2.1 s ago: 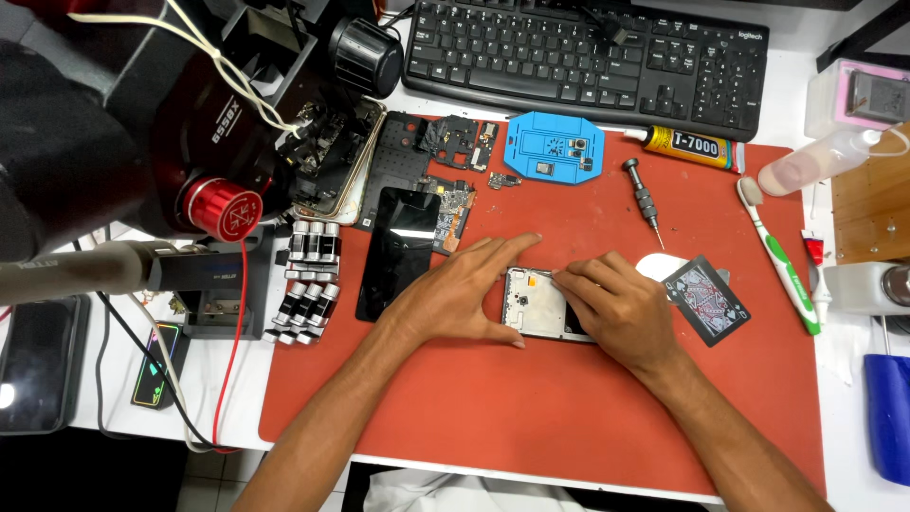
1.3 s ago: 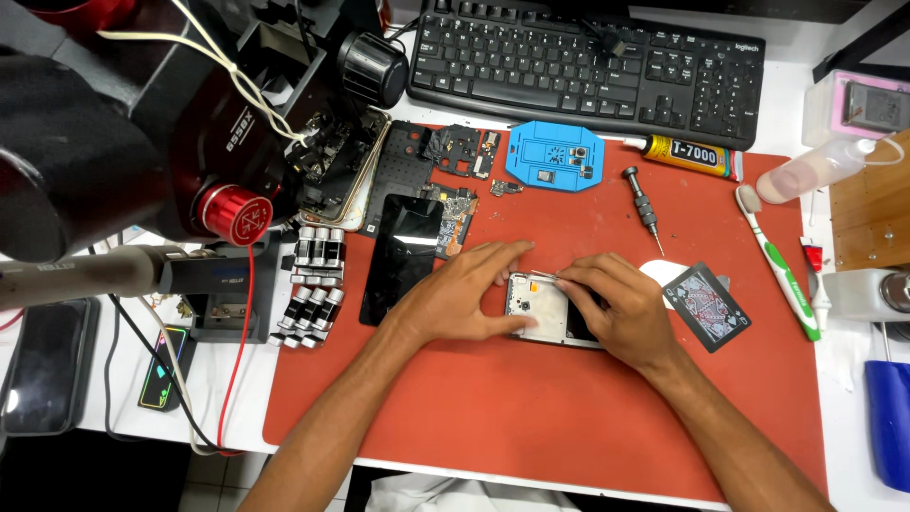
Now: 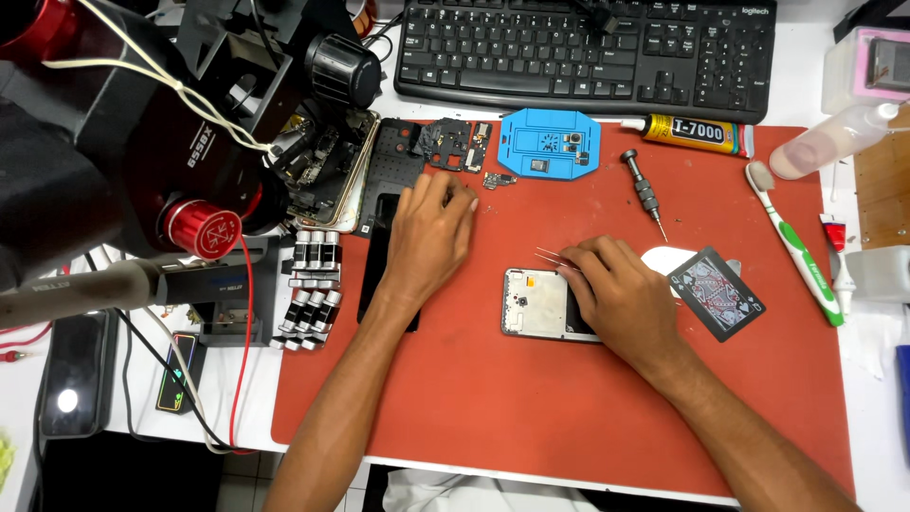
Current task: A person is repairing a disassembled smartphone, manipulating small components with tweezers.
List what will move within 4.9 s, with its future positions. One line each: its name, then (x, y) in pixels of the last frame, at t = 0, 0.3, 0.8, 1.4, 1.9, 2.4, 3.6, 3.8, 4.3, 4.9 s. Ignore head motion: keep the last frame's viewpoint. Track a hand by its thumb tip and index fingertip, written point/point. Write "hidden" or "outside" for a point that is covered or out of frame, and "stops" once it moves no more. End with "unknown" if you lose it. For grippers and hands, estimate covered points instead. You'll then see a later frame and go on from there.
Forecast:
thin metal tweezers: (560, 260) (561, 260) (556, 272) (542, 275) (540, 274) (542, 275) (536, 271) (535, 271) (532, 273) (531, 292)
left hand: (470, 204)/(473, 204) (471, 211)/(478, 211) (503, 295)/(495, 259) (505, 345)/(506, 278) stops
right hand: (566, 265)/(569, 255) (566, 268)/(570, 257) (562, 272)/(562, 273) (547, 276)/(542, 281) (546, 273)/(542, 280) (553, 274)/(547, 280) (543, 270)/(540, 277) (543, 271)/(540, 276) (537, 273)/(533, 279) (532, 289)/(530, 295)

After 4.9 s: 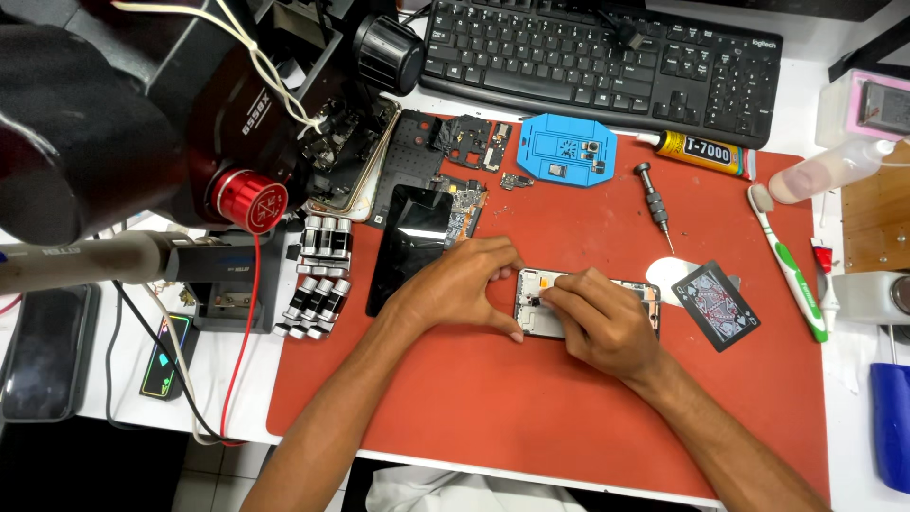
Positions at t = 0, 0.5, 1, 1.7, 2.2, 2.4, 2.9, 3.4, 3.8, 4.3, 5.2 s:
thin metal tweezers: (549, 294) (554, 275) (545, 276) (546, 274) (551, 273) (551, 274) (549, 273) (546, 273) (551, 273) (562, 269) (594, 251)
left hand: (515, 341)/(523, 273) (515, 342)/(522, 272) (516, 343)/(523, 272) (517, 343)/(522, 271) (516, 342)/(521, 271) (515, 342)/(517, 271) (515, 339)/(516, 271) (514, 339)/(518, 273) (515, 340)/(519, 272) (523, 268)/(538, 263) (481, 212)/(496, 206)
right hand: (549, 291)/(547, 297) (564, 275)/(560, 281) (551, 275)/(543, 281) (557, 274)/(546, 281) (559, 274)/(553, 278) (558, 274)/(553, 278) (558, 275)/(551, 279) (564, 274)/(544, 278) (564, 274)/(549, 279) (562, 272)/(561, 268) (599, 253)/(596, 251)

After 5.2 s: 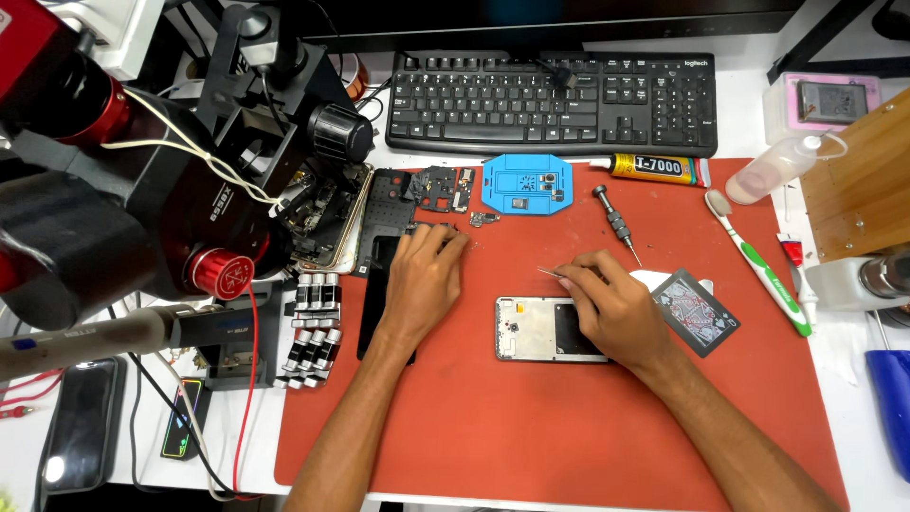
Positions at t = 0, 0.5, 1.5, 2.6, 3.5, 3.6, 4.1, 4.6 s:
thin metal tweezers: (559, 274) (535, 291) (527, 299) stops
left hand: (454, 252)/(467, 244) (506, 325)/(488, 303) (503, 372)/(495, 303) (502, 370)/(496, 306) stops
right hand: (563, 275)/(561, 274) (548, 296)/(546, 297) (543, 300)/(532, 307) (548, 299)/(533, 307) (539, 300)/(526, 311) (545, 297)/(531, 306) (541, 300)/(525, 309) (538, 299)/(523, 309)

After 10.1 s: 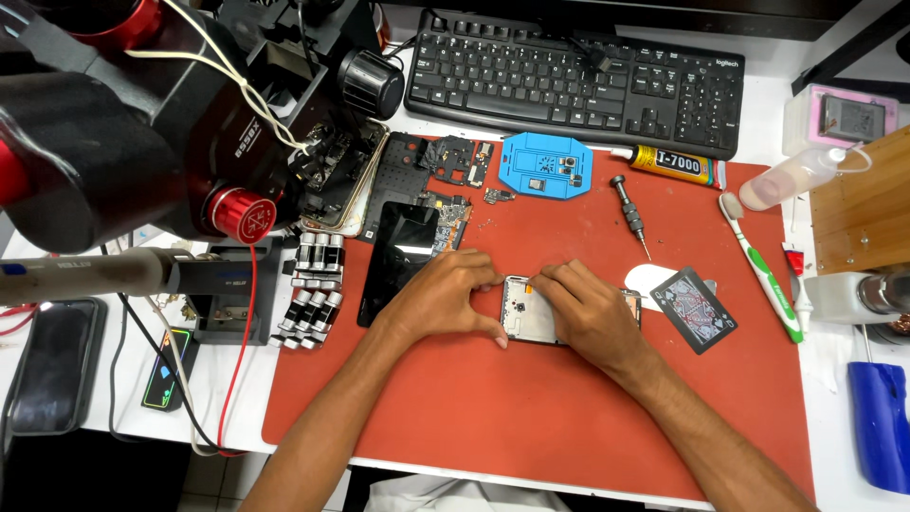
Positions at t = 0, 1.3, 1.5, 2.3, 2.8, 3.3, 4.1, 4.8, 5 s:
thin metal tweezers: (537, 282) (537, 297) (539, 304) (548, 350) (552, 284) (558, 277) stops
left hand: (500, 341)/(506, 284) (500, 342)/(504, 284) (498, 343)/(504, 285) (507, 352)/(499, 288) (498, 292)/(506, 293) (490, 291)/(509, 292) (464, 229)/(470, 231) (482, 235)/(480, 238) (489, 246)/(491, 234)
right hand: (552, 281)/(535, 286) (544, 291)/(535, 299) (543, 294)/(534, 303) (552, 354)/(525, 373) (561, 283)/(554, 282) (563, 274)/(558, 275) stops

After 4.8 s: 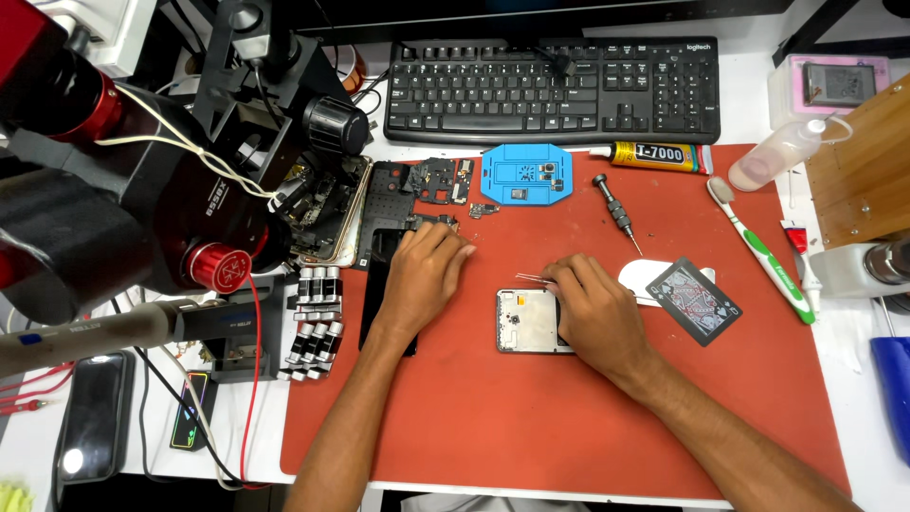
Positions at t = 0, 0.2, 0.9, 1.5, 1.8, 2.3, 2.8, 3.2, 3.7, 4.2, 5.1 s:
thin metal tweezers: (543, 279) (544, 279) (546, 277) (538, 285) (531, 307) (526, 308) (527, 313) (526, 307) (526, 308) (527, 308) (539, 321)
left hand: (468, 250)/(467, 253) (476, 261)/(476, 249) (468, 246)/(474, 243) (479, 274)/(478, 261) (502, 365)/(500, 292) stops
right hand: (553, 282)/(549, 276) (552, 280)/(549, 275) (555, 278)/(550, 272) (545, 285)/(543, 285) (537, 307)/(531, 306) (535, 307)/(525, 310) (532, 309)/(520, 313) (530, 307)/(524, 309) (529, 308)/(527, 311) (530, 307)/(527, 311) (527, 321)/(517, 329)

